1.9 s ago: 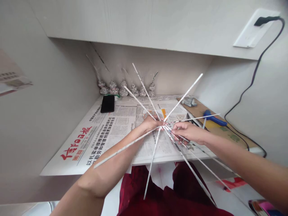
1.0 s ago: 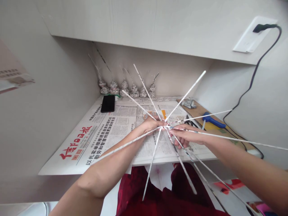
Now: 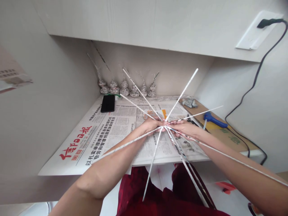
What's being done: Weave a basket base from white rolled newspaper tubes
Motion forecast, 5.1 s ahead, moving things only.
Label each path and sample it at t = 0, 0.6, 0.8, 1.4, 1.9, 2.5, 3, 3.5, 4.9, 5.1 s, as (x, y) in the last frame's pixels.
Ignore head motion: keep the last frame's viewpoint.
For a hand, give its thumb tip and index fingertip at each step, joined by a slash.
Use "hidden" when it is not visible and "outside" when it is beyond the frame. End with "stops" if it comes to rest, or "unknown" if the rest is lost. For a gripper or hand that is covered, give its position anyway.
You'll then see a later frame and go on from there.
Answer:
newspaper tube basket base with spokes: (164, 125) (164, 124) (163, 123) (161, 121) (166, 118) (165, 118) (162, 119) (162, 120) (163, 125) (163, 125)
left hand: (170, 123)/(167, 122) (169, 120)/(167, 121) (168, 119)/(165, 119) (164, 119)/(162, 119) (165, 120)/(165, 115) (166, 115)/(163, 115) (166, 118)/(160, 118) (166, 118)/(161, 119) (169, 125)/(163, 123) (169, 125)/(163, 123)
right hand: (167, 126)/(165, 127) (165, 125)/(166, 125) (165, 126)/(166, 124) (164, 124)/(165, 125) (166, 118)/(168, 120) (165, 119)/(166, 119) (161, 118)/(161, 118) (167, 117)/(166, 117) (170, 124)/(172, 124) (170, 122)/(171, 123)

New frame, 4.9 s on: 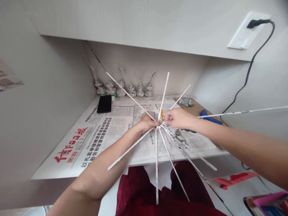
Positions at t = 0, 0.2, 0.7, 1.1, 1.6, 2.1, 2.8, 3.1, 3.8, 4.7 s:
left hand: (165, 124)/(159, 123) (165, 124)/(159, 122) (162, 122)/(158, 122) (162, 121)/(158, 121) (162, 121)/(159, 119) (162, 118)/(160, 118) (163, 117)/(159, 117) (161, 116)/(158, 116) (163, 116)/(159, 116) (161, 117)/(157, 116)
right hand: (167, 123)/(168, 123) (166, 121)/(167, 122) (168, 124)/(166, 126) (164, 127)/(164, 125) (164, 128)/(167, 131) (164, 131)/(161, 133) (159, 118)/(163, 123) (158, 117)/(160, 118) (159, 119)/(161, 120) (156, 118)/(160, 119)

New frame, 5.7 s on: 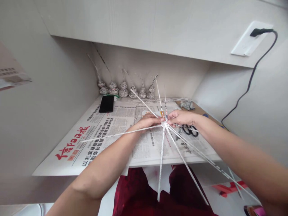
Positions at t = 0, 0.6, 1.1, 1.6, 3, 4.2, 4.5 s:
left hand: (166, 120)/(164, 123) (164, 124)/(159, 121) stops
right hand: (166, 126)/(170, 125) (163, 126)/(163, 123) (162, 126)/(163, 122) (162, 127)/(163, 122) (164, 124)/(162, 123) (166, 124)/(163, 125) (164, 126)/(161, 126)

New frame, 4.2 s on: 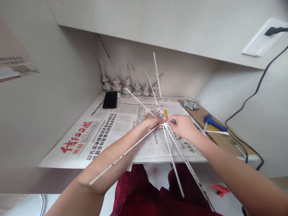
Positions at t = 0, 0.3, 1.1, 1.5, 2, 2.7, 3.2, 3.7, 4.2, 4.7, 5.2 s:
right hand: (170, 122)/(167, 123) (169, 124)/(165, 124) (172, 126)/(167, 124) (172, 126)/(168, 125) (170, 128)/(168, 126) (172, 132)/(167, 126) (176, 132)/(170, 125) (176, 133)/(170, 126) (172, 137)/(166, 127) (169, 138)/(166, 135) (165, 120)/(165, 122)

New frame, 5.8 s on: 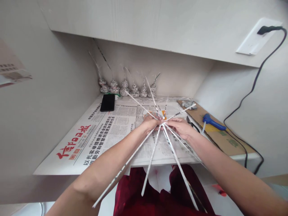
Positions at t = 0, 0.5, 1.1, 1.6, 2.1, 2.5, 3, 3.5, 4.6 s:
newspaper tube basket base with spokes: (163, 124) (164, 124) (164, 124) (163, 123) (162, 122) (165, 119) (164, 119) (160, 118) (157, 123)
left hand: (167, 120)/(163, 120) (168, 122)/(164, 122) (166, 121)/(163, 120) (167, 119)/(162, 119) (166, 119)/(161, 118) (163, 125)/(165, 116) (162, 124)/(165, 115) (159, 113)/(158, 115) (164, 124)/(160, 119)

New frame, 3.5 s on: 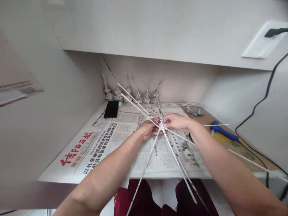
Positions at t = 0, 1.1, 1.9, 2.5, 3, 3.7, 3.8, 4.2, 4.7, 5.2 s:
newspaper tube basket base with spokes: (162, 126) (159, 131) (159, 127) (154, 119) (156, 122) (155, 120) (155, 120) (154, 120) (151, 119) (151, 119)
left hand: (161, 120)/(160, 122) (166, 133)/(162, 127) (164, 128)/(158, 127) (155, 119)/(153, 118) (158, 121)/(155, 119) (156, 119)/(155, 117) (156, 119)/(155, 118) (156, 118)/(155, 119) (155, 116)/(151, 119) (155, 116)/(151, 118)
right hand: (162, 128)/(166, 126) (162, 131)/(162, 132) (163, 121)/(161, 122) (161, 115)/(164, 121) (159, 115)/(159, 116) (161, 119)/(160, 121) (161, 120)/(160, 122) (161, 119)/(160, 121) (158, 123)/(159, 124) (159, 117)/(159, 124)

